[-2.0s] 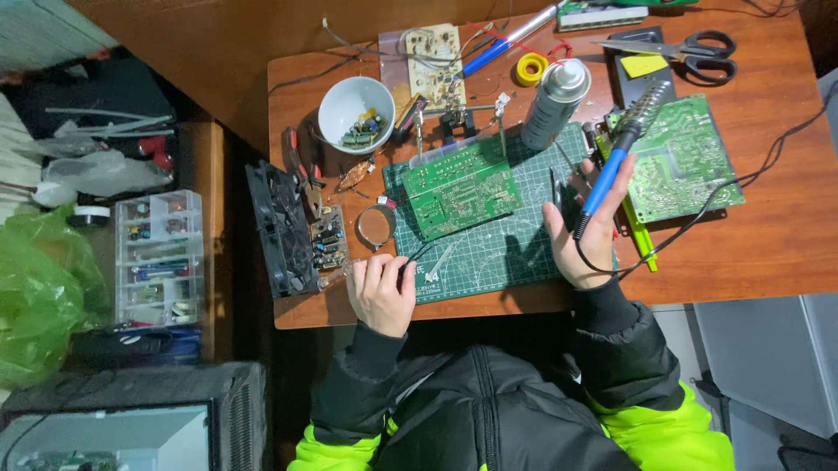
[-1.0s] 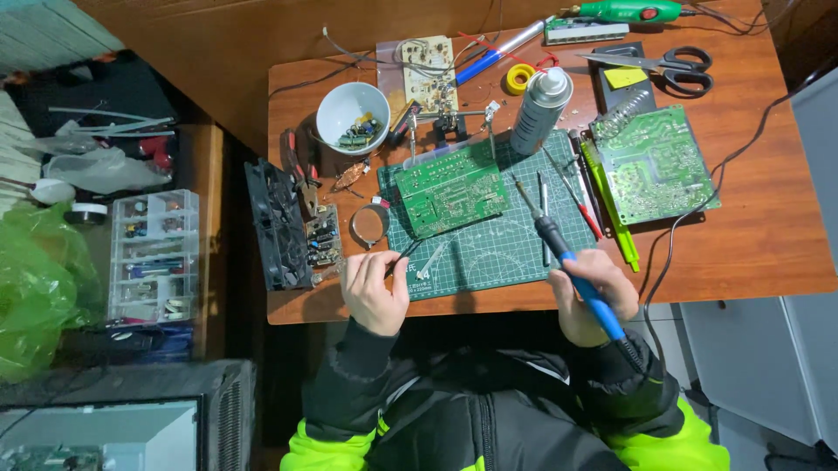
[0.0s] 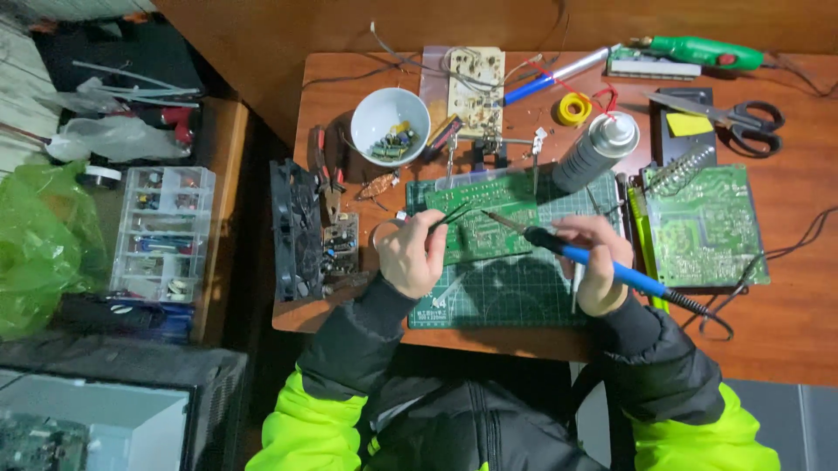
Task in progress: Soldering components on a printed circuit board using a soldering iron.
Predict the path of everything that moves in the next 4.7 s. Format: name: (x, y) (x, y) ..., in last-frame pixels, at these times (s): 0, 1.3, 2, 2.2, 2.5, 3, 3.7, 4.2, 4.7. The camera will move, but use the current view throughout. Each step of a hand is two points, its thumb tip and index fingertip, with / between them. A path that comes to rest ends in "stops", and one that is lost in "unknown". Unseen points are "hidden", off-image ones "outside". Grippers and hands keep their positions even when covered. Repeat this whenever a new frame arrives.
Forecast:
left hand: (443, 226)/(443, 219) (450, 224)/(457, 205) (451, 226)/(459, 209) (453, 226)/(460, 209) (452, 227)/(459, 211) (453, 226)/(461, 209) (440, 228)/(467, 210) stops
right hand: (606, 246)/(556, 222) (555, 237)/(564, 260) (558, 239)/(564, 261) (557, 235)/(563, 258) (561, 235)/(568, 261) (568, 230)/(571, 255) (560, 233)/(563, 251) stops

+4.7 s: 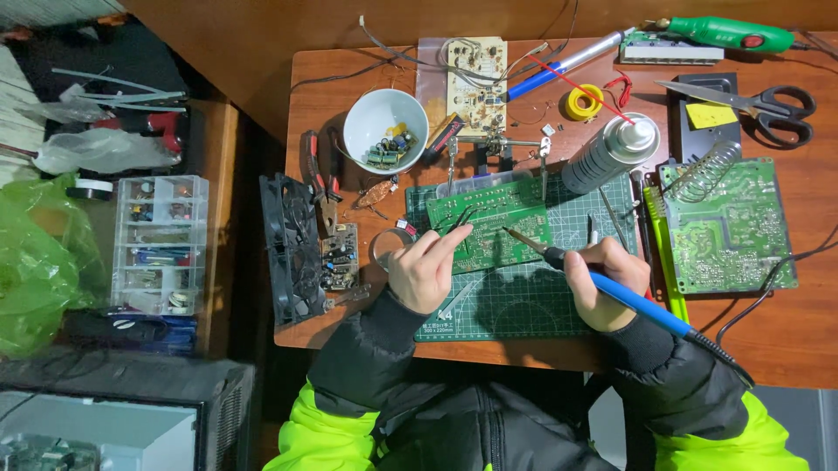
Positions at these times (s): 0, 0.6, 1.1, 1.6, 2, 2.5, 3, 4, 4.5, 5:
blue-handled soldering iron: (605, 284) (638, 295) (644, 320) (637, 314) (634, 313) (637, 311) (634, 309) (616, 308) stops
black curved tweezers: (452, 228) (464, 263) (473, 290) stops
left hand: (447, 243)/(472, 228) (459, 252)/(468, 235) (476, 295)/(481, 291) (470, 291)/(474, 287) (466, 290)/(473, 283) (469, 286)/(475, 281) (471, 285)/(473, 285) stops
right hand: (573, 247)/(577, 267) (609, 254)/(610, 268) (610, 282)/(608, 295) (603, 276)/(604, 285) (601, 273)/(600, 284) (605, 270)/(604, 282) (602, 267)/(601, 282) (580, 268)/(582, 286) stops

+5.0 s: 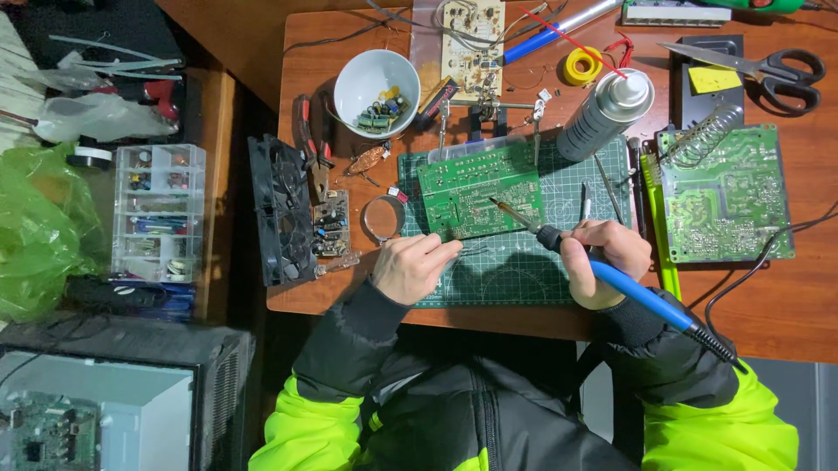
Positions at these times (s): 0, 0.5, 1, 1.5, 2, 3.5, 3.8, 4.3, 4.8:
blue-handled soldering iron: (604, 271) (606, 270) (617, 265) (609, 252) (605, 257) (597, 253) stops
left hand: (455, 250)/(457, 248) (450, 250)/(462, 251) (443, 219)/(455, 219) (450, 204)/(456, 202) stops
right hand: (569, 231)/(572, 246) (572, 231)/(573, 245) (584, 222)/(584, 241) (586, 214)/(572, 214) (578, 220)/(568, 231) (570, 215)/(558, 228) (572, 217)/(559, 232) (571, 218)/(564, 234) (571, 217)/(564, 237)

